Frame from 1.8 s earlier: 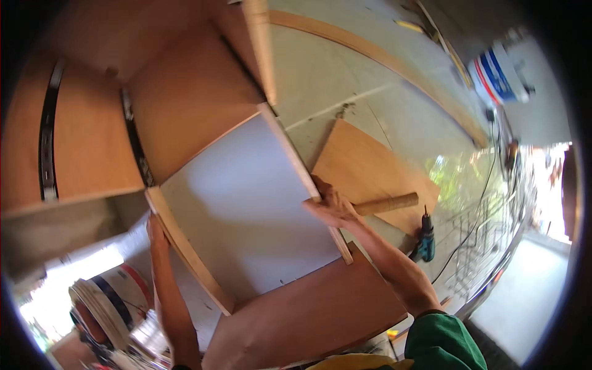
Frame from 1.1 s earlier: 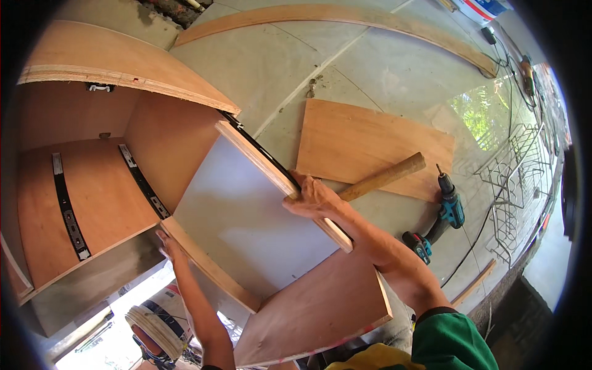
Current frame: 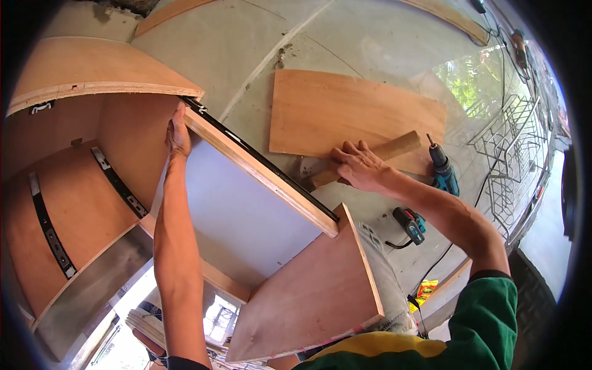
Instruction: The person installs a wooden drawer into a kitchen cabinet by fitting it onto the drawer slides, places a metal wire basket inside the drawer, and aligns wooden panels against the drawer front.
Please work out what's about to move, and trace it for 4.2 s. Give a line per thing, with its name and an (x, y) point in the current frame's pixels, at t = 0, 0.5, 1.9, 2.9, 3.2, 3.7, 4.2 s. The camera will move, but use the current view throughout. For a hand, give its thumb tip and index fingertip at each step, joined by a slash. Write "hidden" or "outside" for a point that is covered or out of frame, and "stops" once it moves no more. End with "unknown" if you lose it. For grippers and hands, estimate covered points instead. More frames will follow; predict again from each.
wooden drawer with red-marked front edge: (264, 236) (258, 233) (251, 226) (250, 230) (253, 228) (249, 232) (249, 240)
claw hammer with wooden handle: (361, 162) (394, 130) stops
rectangular plywood board: (356, 120) (358, 104) stops
right hand: (345, 177)/(344, 170) (376, 140)/(371, 124) (195, 103)/(215, 108) (185, 97)/(206, 103) (184, 98)/(205, 102) (196, 113)/(217, 117) (394, 256)/(353, 206)

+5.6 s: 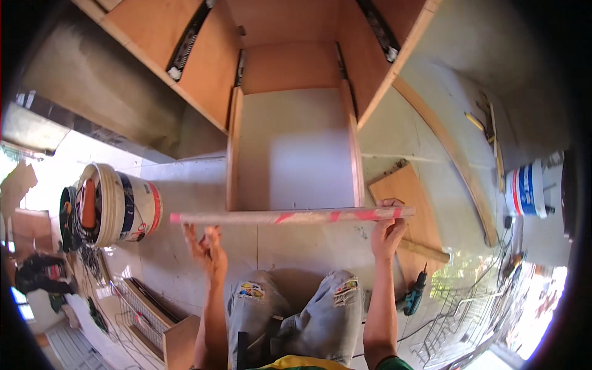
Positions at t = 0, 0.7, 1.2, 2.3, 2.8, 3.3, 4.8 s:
wooden drawer with red-marked front edge: (292, 166) (288, 120) (288, 104) (293, 105) stops
wooden drawer with plain front: (180, 340) (180, 340) (180, 340) (180, 340) (172, 337) (192, 336) (186, 321)
metal wire basket with red label: (139, 310) (139, 310) (139, 310) (139, 310) (147, 321) (169, 328) (152, 324)
left hand: (211, 230)/(184, 220) (225, 126)/(217, 150) (228, 102)/(226, 128) (181, 346)/(160, 339) (183, 340)/(180, 341) (210, 340)/(208, 342) outside/(160, 368)
right hand: (386, 214)/(385, 206) (380, 117)/(376, 135) (370, 95)/(366, 112) (370, 298)/(373, 307) (379, 299)/(381, 307) (356, 290)/(361, 298) (158, 338)/(167, 330)

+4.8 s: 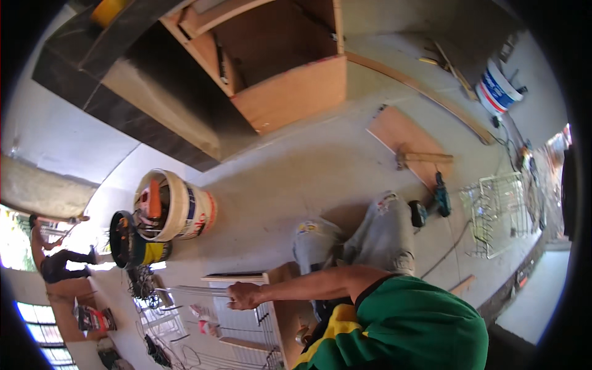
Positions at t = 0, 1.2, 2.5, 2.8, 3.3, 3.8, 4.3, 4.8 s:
metal wire basket with red label: (217, 324) (398, 120) stops
black metal drawer slide: (220, 57) (220, 57) (217, 57) (215, 63) (210, 66) (204, 72) (208, 63) (220, 56)
left hand: outside (369, 119)/(358, 128) (218, 88)/(206, 92) (224, 109)/(221, 118) (224, 105)/(221, 114) (229, 106)/(225, 116) (223, 90)/(219, 99) (221, 102)/(217, 111)
right hand: (228, 307)/(236, 300) (432, 162)/(433, 175) (327, 38)/(340, 31) (345, 53)/(351, 53) (350, 57)/(353, 56) (352, 55)/(357, 57) (344, 50)/(350, 51) (348, 58)/(351, 53)

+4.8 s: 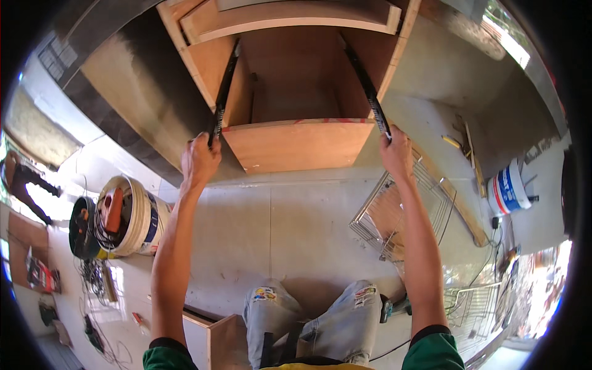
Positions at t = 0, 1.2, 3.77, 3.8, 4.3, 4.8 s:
wooden drawer with plain front: (208, 340) (208, 340) (208, 340) (208, 340) (186, 352) (189, 341)
left hand: (215, 138)/(208, 148) (210, 139)/(198, 152) outside outside outside outside
right hand: (383, 135)/(387, 129) (377, 133)/(381, 131) (220, 331)/(220, 308) (219, 328)/(219, 305) (203, 332)/(210, 326) outside

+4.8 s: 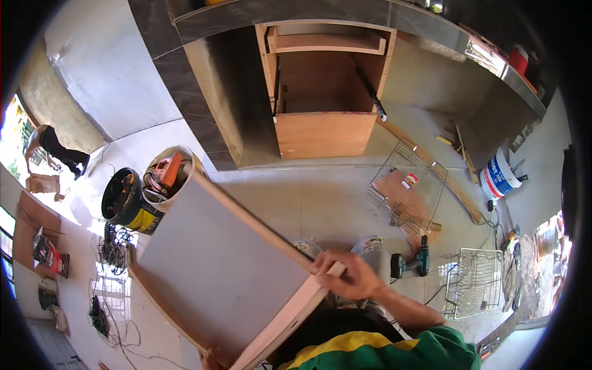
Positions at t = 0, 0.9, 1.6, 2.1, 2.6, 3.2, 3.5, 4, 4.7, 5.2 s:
wooden drawer with plain front: (231, 277) (340, 200) (334, 201) (332, 201) (333, 194) (352, 212) (362, 207) (359, 207) (361, 210) (343, 194)
black metal drawer slide: (277, 91) (277, 91) (277, 91) (277, 91) (277, 91) (277, 91) (272, 109) (272, 109) (269, 109) (268, 105)
black metal drawer slide: (370, 91) (370, 91) (378, 111) (379, 112) (374, 101) (362, 81) stops
left hand: (215, 344)/(219, 342) (249, 274)/(243, 260) (240, 279)/(232, 269) (236, 278)/(229, 269) (245, 276)/(236, 264) (257, 138)/(273, 158) (283, 108)/(283, 121) stops
right hand: (322, 282)/(325, 275) (386, 137)/(384, 134) (375, 132)/(378, 132) (373, 131)/(376, 129) (374, 137)/(378, 130) (399, 140)/(396, 134) stops

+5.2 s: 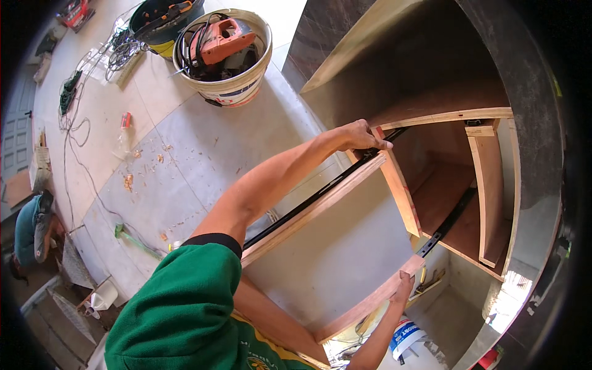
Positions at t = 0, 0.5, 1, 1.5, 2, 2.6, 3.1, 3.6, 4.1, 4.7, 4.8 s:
wooden drawer with plain front: (322, 254) (320, 247) (344, 241) (352, 233) (355, 233) (366, 225) (381, 219) (397, 205) (405, 193) (414, 190) (418, 185)
black metal drawer slide: (390, 137) (396, 135) (450, 147) (450, 147) (450, 147) (450, 147) (450, 147) hidden hidden hidden hidden
left hand: (392, 148)/(374, 152) (383, 144)/(362, 154) (373, 137)/(358, 150) (359, 135)/(355, 147) (318, 166)/(324, 166) (269, 208)/(266, 168) (302, 182)/(288, 163) (357, 235)/(350, 188) (275, 229)/(275, 196) unknown
right hand: (402, 272)/(409, 263) (419, 266)/(413, 258) (407, 262)/(401, 253) (403, 258)/(393, 250) (395, 266)/(382, 257) (405, 285)/(395, 272) (342, 272)/(348, 269) (346, 238)/(373, 238) (306, 243)/(323, 240) (370, 191)/(401, 193) (366, 187)/(395, 187)

